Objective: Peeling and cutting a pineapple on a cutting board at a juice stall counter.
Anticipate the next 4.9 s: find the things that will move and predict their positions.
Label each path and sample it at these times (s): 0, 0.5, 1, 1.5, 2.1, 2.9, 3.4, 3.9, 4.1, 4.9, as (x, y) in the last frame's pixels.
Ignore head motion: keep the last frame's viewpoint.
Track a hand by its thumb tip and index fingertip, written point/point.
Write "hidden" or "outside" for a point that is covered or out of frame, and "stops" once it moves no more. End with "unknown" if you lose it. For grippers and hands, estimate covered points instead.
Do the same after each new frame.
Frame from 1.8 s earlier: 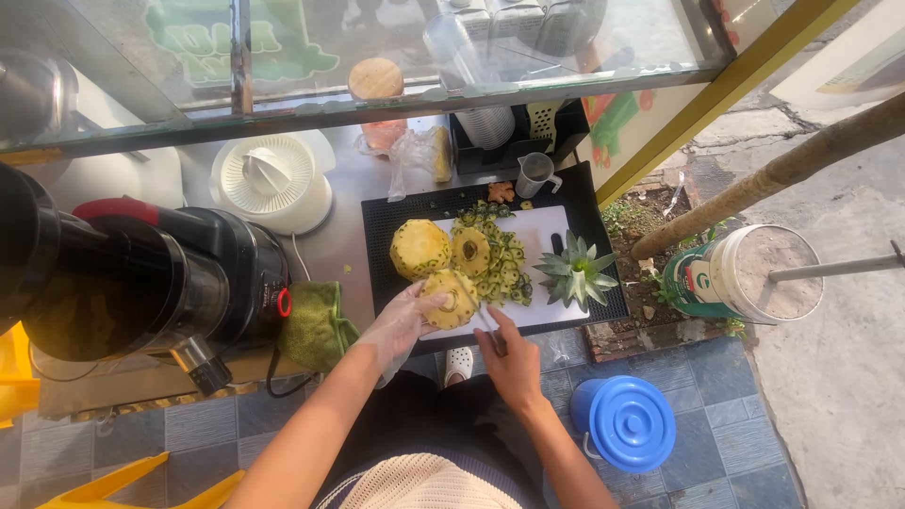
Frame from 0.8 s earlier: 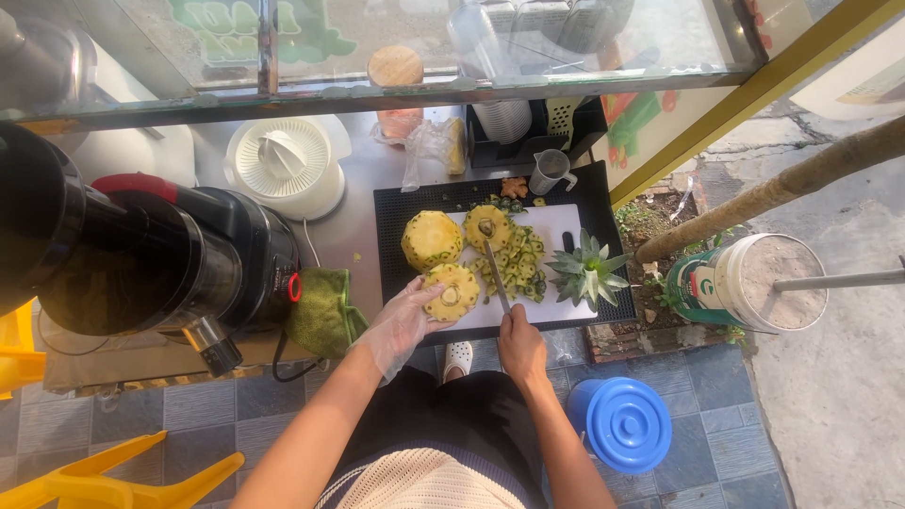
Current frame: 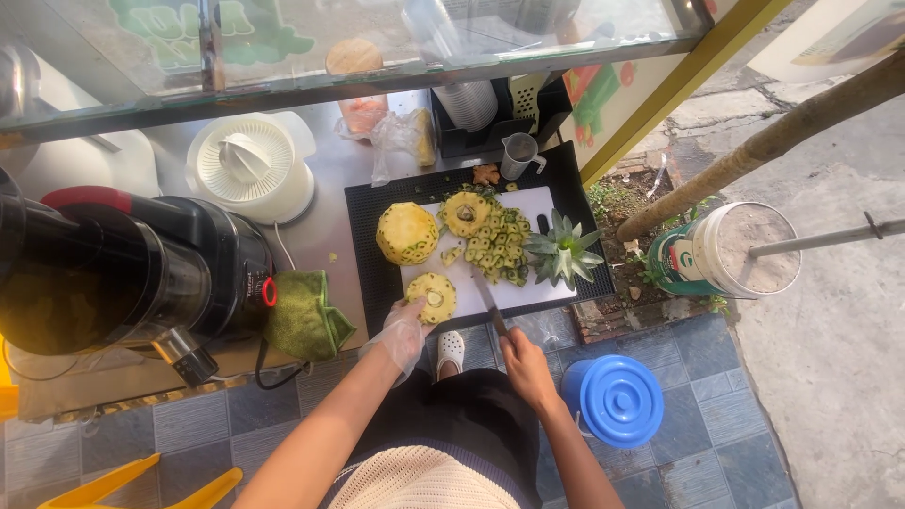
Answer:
kitchen knife with wooden handle: (489, 303) (471, 316) (460, 295) (452, 284) (482, 283) (463, 299) (479, 288) (467, 302) (462, 290) (464, 301)
right hand: (504, 338)/(510, 345) (491, 346)/(492, 344) (479, 335)/(481, 329) (471, 319)/(473, 315) (492, 314)/(499, 319) (488, 334)/(488, 328) (489, 316)/(497, 317) (465, 346)/(483, 336) (474, 330)/(481, 326) (461, 343)/(478, 330)

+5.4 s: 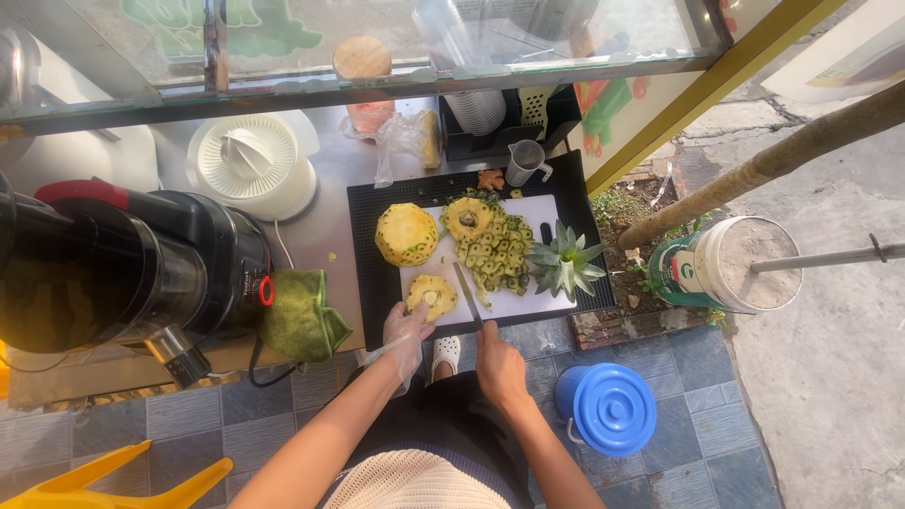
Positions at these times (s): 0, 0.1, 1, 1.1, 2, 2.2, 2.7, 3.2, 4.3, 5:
kitchen knife with wooden handle: (470, 300) (463, 300) (456, 298) (458, 301) (492, 274) (522, 305) (474, 316) (444, 309) (450, 304) (441, 313)
left hand: (426, 302)/(423, 302) (429, 304)/(424, 303) (430, 300)/(426, 301) (429, 296)/(424, 299) (461, 323)/(505, 287) (466, 284)/(514, 252) (431, 266)/(435, 260) (417, 312)/(405, 281) (417, 317)/(415, 291) (411, 304)/(395, 284)
right hand: (480, 333)/(488, 337) (473, 337)/(481, 339) (466, 340)/(473, 333) (468, 340)/(473, 334) (505, 322)/(524, 293) (532, 340)/(551, 313) (485, 361)/(490, 356) (455, 354)/(463, 353) (464, 340)/(473, 343) (459, 358)/(466, 358)

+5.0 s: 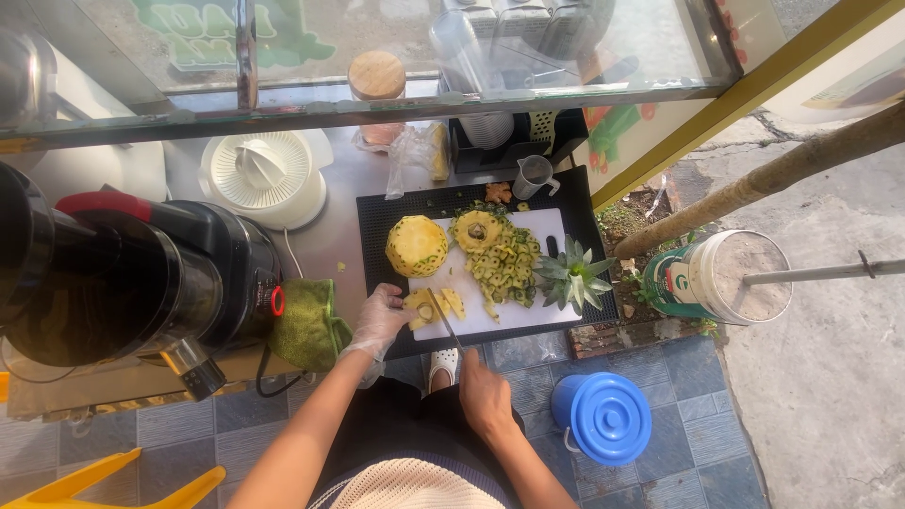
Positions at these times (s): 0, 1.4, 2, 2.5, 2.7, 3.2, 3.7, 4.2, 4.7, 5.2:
kitchen knife with wooden handle: (447, 322) (435, 325) (432, 324) (446, 317) (437, 322) (437, 323) (463, 310) (526, 299) (512, 269) (511, 273)
round pineapple slice: (421, 308) (416, 319) (409, 324) (416, 314) (416, 315) (415, 316) (433, 316) (484, 257) stops
left hand: (417, 312)/(400, 292) (419, 320)/(404, 296) (417, 326)/(404, 314) (429, 331)/(402, 297) (421, 326)/(415, 303) (421, 327)/(416, 302) (441, 329)/(430, 304) (442, 303)/(462, 291) (423, 314)/(428, 306) (451, 308)/(464, 289)
right hand: (465, 367)/(472, 367) (457, 366)/(465, 367) (451, 363)/(461, 362) (466, 357)/(476, 361) (461, 359)/(469, 361) (455, 365)/(462, 365) (476, 353)/(485, 356) (517, 332)/(522, 337) (504, 315)/(523, 292) (472, 316)/(479, 311)

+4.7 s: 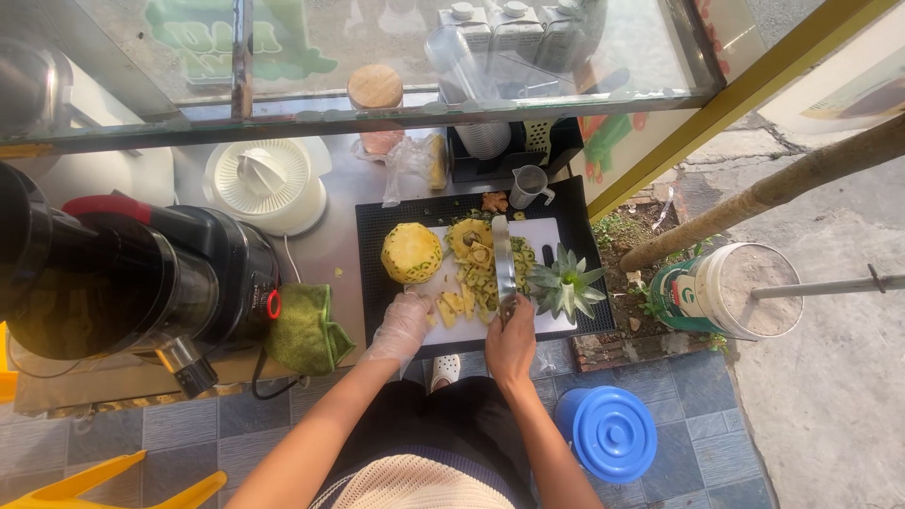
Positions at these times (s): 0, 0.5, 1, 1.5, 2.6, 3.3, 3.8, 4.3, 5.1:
bunch of cut pineapple strips: (454, 305) (460, 303) (459, 308) (456, 301) (350, 308) outside hidden hidden hidden
black juicer pusher: hidden hidden hidden hidden outside outside outside (337, 238) (365, 296)
left hand: (421, 315)/(426, 307) (448, 309)/(461, 291) (445, 328)/(454, 303) (436, 326)/(436, 315) (363, 285)/(375, 274) outside (62, 248)/(70, 210) (227, 288)/(237, 283) (421, 331)/(426, 321)
right hand: (499, 315)/(518, 293) (469, 317)/(476, 312) (463, 320)/(477, 315) (460, 318)/(471, 315) (381, 316)/(384, 302) outside outside (331, 232)/(367, 176) (467, 325)/(483, 305)

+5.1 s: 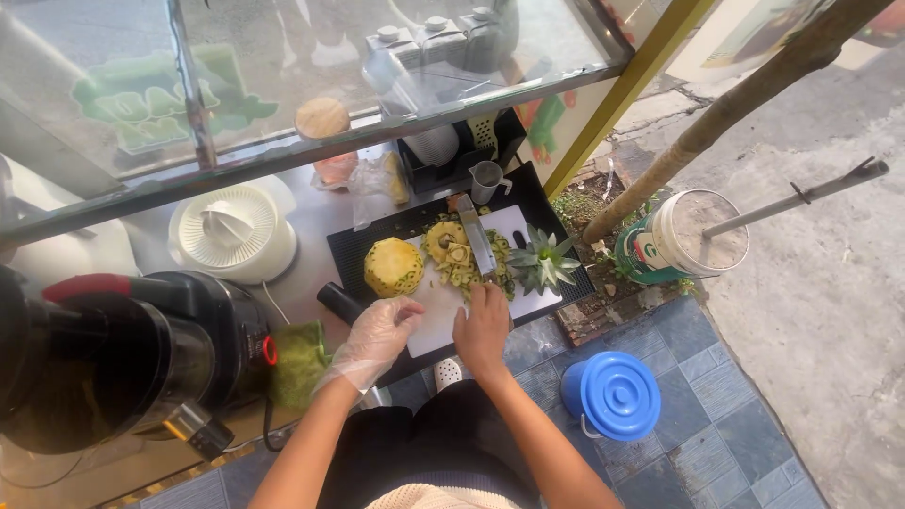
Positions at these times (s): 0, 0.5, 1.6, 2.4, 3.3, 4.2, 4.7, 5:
kitchen knife with wooden handle: (481, 252) (472, 242) (398, 230) stops
leafy pineapple crown: (543, 262) (543, 262) (543, 262) (543, 262) (543, 262) (543, 262) (543, 262) (543, 234)
blue plastic colander basket: hidden hidden hidden hidden hidden (475, 393) (496, 362) (518, 346)
left hand: (417, 321)/(420, 312) (456, 302)/(458, 296) (470, 369)/(471, 362) (467, 313)/(467, 308) (422, 262)/(426, 259) unknown
right hand: (459, 308)/(469, 285) (482, 297)/(490, 270) (510, 345)/(509, 331) (496, 346)/(495, 334) (488, 348)/(485, 336) (506, 410)/(516, 391) (531, 400)/(534, 387) (536, 391)/(540, 381)

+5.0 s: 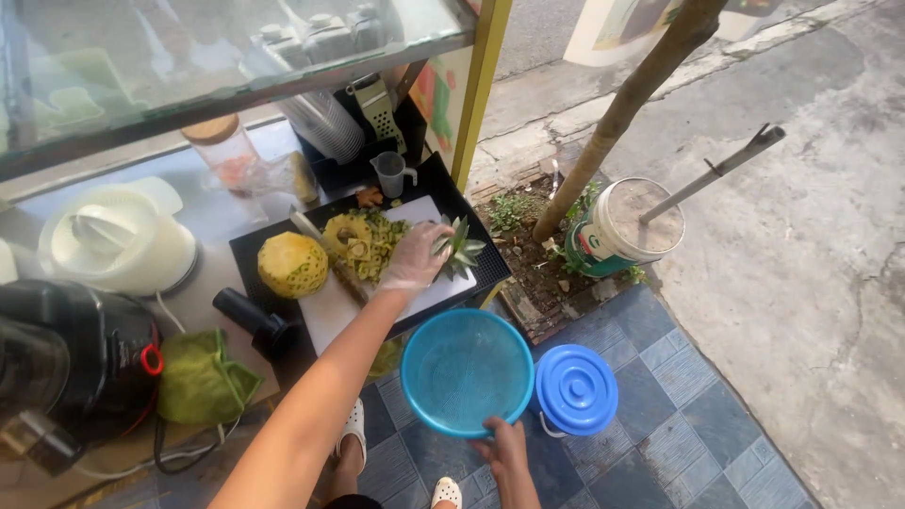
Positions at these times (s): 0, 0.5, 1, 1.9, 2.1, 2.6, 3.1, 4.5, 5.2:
kitchen knife with wooden handle: (330, 256) (330, 256) (330, 256) (330, 256) (330, 256) (330, 256) (330, 256) (330, 256) (420, 299)
pile of pineapple peel scraps: (378, 247) (378, 247) (454, 307) (502, 399) (538, 399) stops
leafy pineapple crown: (455, 247) (546, 446) stops
blue plastic colander basket: (467, 372) (496, 379) (525, 422) (523, 412) (521, 412) (517, 419) (520, 420) (542, 447) (567, 373)
left hand: (452, 254)/(452, 239) (512, 369)/(510, 333) (452, 265)/(425, 249) (562, 411)/(556, 386) (530, 398)/(541, 382) (447, 364)/(458, 343) (521, 323)/(524, 300) (468, 331)/(470, 320) (436, 336)/(432, 313)
right hand: (487, 419)/(495, 407) (510, 435)/(522, 418) (545, 488)/(553, 468) (540, 477)/(549, 457) (539, 479)/(548, 458) (537, 484)/(546, 466) (541, 488)/(548, 470) outside/(564, 506) (587, 452)/(590, 439)

